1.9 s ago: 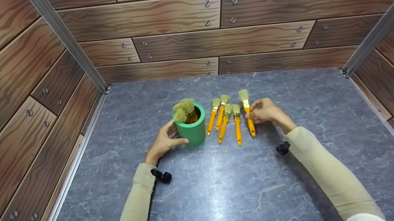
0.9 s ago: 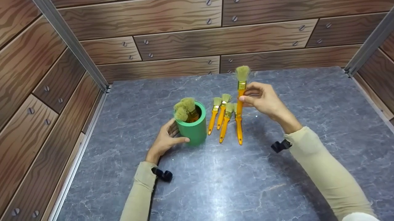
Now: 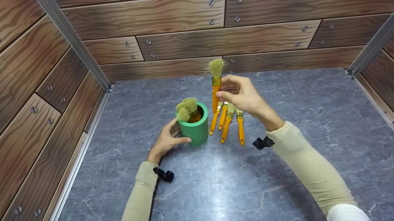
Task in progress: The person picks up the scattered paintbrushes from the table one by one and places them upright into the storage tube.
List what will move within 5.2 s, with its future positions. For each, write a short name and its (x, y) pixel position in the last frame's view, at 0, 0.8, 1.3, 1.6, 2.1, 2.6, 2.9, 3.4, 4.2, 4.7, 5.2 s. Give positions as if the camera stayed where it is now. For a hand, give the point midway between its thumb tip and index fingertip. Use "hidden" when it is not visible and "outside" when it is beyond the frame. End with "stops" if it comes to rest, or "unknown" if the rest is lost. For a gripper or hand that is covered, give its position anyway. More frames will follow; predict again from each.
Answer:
paintbrush with orange handle: (216, 88) (198, 94) hidden hidden hidden hidden hidden hidden hidden hidden hidden
right hand: (221, 95) (204, 100) (202, 101) (205, 102) (215, 105) (227, 110) (234, 115) (242, 125) (245, 130) (246, 129) (246, 126)

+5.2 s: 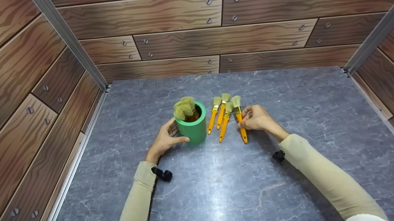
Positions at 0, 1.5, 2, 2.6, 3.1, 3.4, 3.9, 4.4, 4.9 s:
paintbrush with orange handle: (240, 119) (219, 100) (207, 96) (193, 97) hidden hidden hidden hidden hidden
right hand: (244, 125) (224, 105) (212, 103) (199, 104) (196, 107) (197, 107) (205, 107) (214, 110) (224, 117)

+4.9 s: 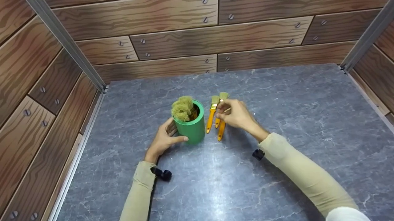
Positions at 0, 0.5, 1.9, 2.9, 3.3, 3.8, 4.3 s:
paintbrush with orange handle: (223, 125) (222, 122) (231, 118) (229, 102) (221, 93) (214, 87) (209, 86)
right hand: (223, 116) (227, 124) (236, 122) (234, 109) (227, 101) (217, 96) (210, 96)

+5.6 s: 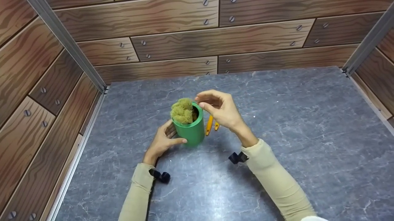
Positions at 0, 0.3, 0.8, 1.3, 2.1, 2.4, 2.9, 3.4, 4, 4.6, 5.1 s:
paintbrush with orange handle: (217, 125) (217, 125) (217, 125) (220, 110) (220, 110) (221, 110) (222, 101) (218, 88) (208, 83) (191, 89) hidden
right hand: (204, 104) (208, 103) (218, 107) (224, 115) (227, 118) (228, 118) (229, 111) (223, 99) (216, 94) (203, 102) (201, 102)

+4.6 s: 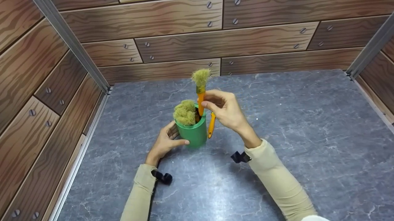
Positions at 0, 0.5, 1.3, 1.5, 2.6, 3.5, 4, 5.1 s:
paintbrush with orange handle: (213, 119) (213, 119) (213, 119) (213, 119) (215, 118) (217, 116) (222, 107) (208, 87)
right hand: (206, 104) (204, 104) (212, 105) (215, 107) (221, 122) (224, 121) (227, 111) (211, 95)

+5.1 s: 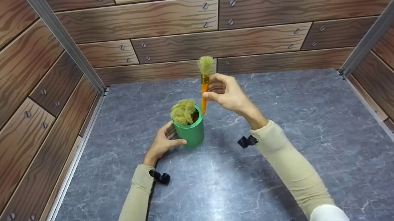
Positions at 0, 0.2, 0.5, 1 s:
right hand: (208, 94) (205, 95) (201, 97) (200, 99)

